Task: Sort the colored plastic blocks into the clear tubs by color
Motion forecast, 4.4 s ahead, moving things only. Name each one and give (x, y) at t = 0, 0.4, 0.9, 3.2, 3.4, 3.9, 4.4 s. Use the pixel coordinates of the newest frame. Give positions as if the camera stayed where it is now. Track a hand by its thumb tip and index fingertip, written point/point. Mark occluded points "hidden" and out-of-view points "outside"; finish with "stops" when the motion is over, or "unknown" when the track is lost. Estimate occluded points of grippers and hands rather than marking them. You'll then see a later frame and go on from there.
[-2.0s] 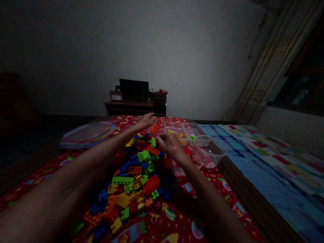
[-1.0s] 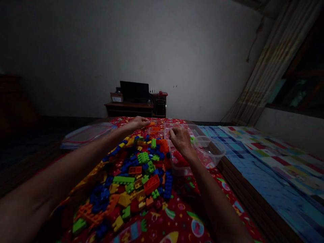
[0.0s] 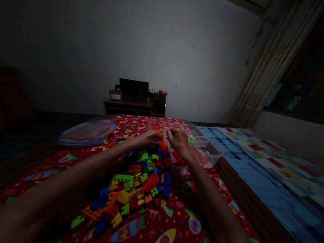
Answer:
green studded block: (143, 157) (143, 157) (143, 157) (143, 157) (143, 157) (163, 142) (179, 129)
left hand: (159, 143)/(161, 143) (155, 132)/(147, 136) unknown

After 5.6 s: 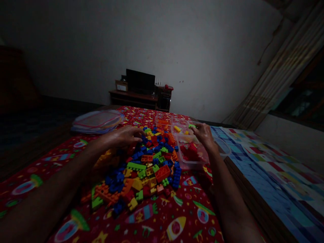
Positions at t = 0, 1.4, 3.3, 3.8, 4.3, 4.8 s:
orange block: hidden (153, 137) hidden (196, 127) (166, 137) hidden
left hand: (142, 141)/(146, 138) (153, 135)/(151, 133) (174, 170)/(178, 172) (166, 160)/(168, 161) (152, 149)/(156, 146) (152, 143)/(157, 127)
right hand: (192, 127)/(192, 131) (153, 146)/(159, 151) (198, 137)/(197, 135) (198, 128)/(199, 127) (172, 138)/(173, 142) (157, 150)/(150, 147)

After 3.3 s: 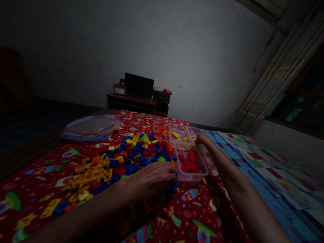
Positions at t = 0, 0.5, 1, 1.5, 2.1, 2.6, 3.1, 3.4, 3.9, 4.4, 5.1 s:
long orange block: (156, 190) (156, 190) (156, 190) (156, 190) (156, 190) (152, 184) (149, 178) (140, 157) (143, 160) (161, 148) hidden
orange block: hidden (195, 134) (164, 146) hidden hidden hidden hidden hidden hidden hidden hidden
long blue block: hidden hidden hidden hidden (187, 138) (210, 149) (209, 159) (208, 164) stops
left hand: (172, 185)/(177, 187) (164, 172)/(166, 173) (149, 159)/(153, 156) (149, 153)/(154, 135) (150, 147)/(152, 145) (170, 195)/(178, 187) (142, 178)/(151, 173) (136, 161)/(142, 154) (143, 158)/(145, 150) (135, 160)/(138, 157) (116, 168)/(129, 161)
right hand: (197, 145)/(196, 142) (198, 136)/(198, 134) (170, 146)/(171, 151) (154, 161)/(147, 157) (190, 137)/(192, 144) (212, 146)/(215, 149) (182, 142)/(183, 148) (158, 160)/(158, 162) (147, 165)/(144, 152) (162, 152)/(166, 150) (165, 125)/(167, 127)

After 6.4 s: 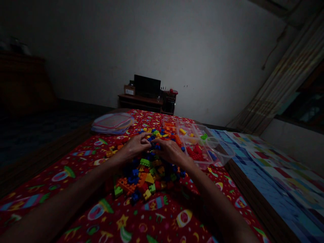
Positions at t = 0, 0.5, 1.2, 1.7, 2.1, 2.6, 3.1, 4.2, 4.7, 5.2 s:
left hand: (154, 146)/(154, 136) (152, 153)/(153, 148) (148, 149)/(153, 145) (148, 151)/(151, 147) (176, 204)/(184, 199) (157, 156)/(161, 153) (149, 144)/(150, 143) (148, 154)/(151, 152) (147, 152)/(154, 142) (144, 152)/(154, 148)
right hand: (154, 151)/(152, 143) (197, 130)/(198, 127) (203, 131)/(202, 131) (162, 159)/(161, 160) (168, 146)/(168, 148) (172, 145)/(169, 145) (161, 152)/(158, 149) (160, 156)/(155, 151) (195, 140)/(193, 140) (181, 141)/(178, 141)

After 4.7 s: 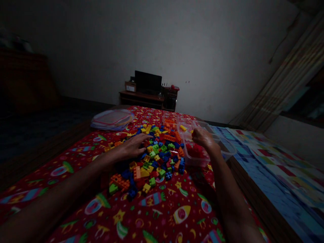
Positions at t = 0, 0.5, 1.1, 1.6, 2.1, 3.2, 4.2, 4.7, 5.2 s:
small red block: hidden hidden hidden (176, 144) (191, 134) hidden hidden hidden hidden
small orange block: hidden hidden hidden hidden hidden hidden (172, 134) (171, 117) hidden
left hand: (145, 148)/(153, 139) (143, 148)/(153, 145) (143, 149)/(153, 148) (144, 149)/(153, 148) (144, 149)/(152, 148) (137, 139)/(146, 138) (146, 142)/(150, 136) (142, 141)/(149, 134) (142, 141)/(147, 139)
right hand: (195, 137)/(193, 137) (181, 138)/(177, 138) (179, 142)/(175, 142) (174, 148)/(177, 150) (188, 134)/(190, 134) (192, 132)/(190, 132) (171, 139)/(172, 135) (171, 113)/(174, 114) (144, 148)/(147, 144)

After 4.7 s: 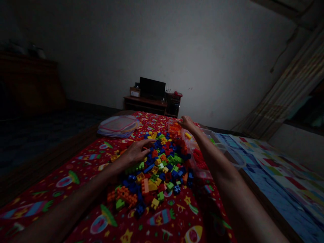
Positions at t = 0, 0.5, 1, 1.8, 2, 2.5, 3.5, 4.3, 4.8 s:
left hand: (150, 150)/(156, 142) (149, 149)/(154, 148) (147, 148)/(152, 147) (147, 147)/(151, 147) (150, 149)/(153, 150) (156, 154)/(159, 153) (161, 145)/(162, 147) (162, 142)/(161, 147) (158, 143)/(158, 147)
right hand: (178, 121)/(180, 122) (151, 157)/(153, 152) (154, 157)/(154, 150) (172, 143)/(169, 142) (175, 142)/(171, 144) (171, 143)/(171, 144) (164, 147)/(160, 142) (179, 132)/(179, 130) (180, 122)/(180, 126)

